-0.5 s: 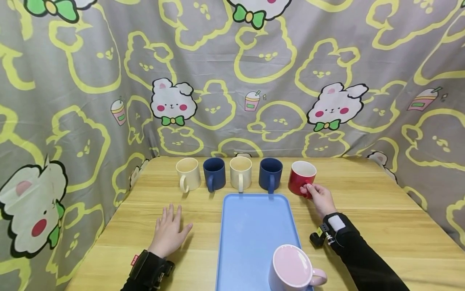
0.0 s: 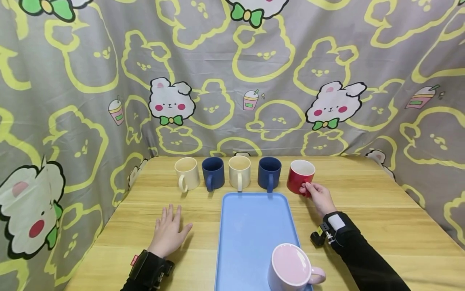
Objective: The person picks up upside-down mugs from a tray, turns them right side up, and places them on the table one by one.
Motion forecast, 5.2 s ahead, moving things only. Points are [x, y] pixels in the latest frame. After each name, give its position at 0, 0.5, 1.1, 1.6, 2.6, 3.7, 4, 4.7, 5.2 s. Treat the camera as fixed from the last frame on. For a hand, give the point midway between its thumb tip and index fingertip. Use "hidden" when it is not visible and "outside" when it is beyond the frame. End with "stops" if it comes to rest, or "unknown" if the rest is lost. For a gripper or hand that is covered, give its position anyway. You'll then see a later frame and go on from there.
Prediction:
large pink mug: [290, 269] [290, 269] [290, 269] [293, 271] [285, 247] [272, 212] [264, 215] [265, 218] [330, 180]
left hand: [189, 216] [191, 215] [267, 229] [307, 264] [302, 260] [268, 220] [266, 216] [263, 216] [204, 213]
right hand: [310, 184] [322, 191] [319, 234] [308, 258] unknown

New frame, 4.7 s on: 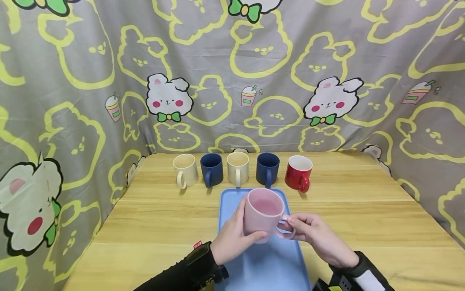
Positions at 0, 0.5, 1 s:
large pink mug: [264, 213] [328, 175] [340, 175]
left hand: [261, 212] [203, 209] [192, 226]
right hand: [289, 221] [353, 190] [358, 182]

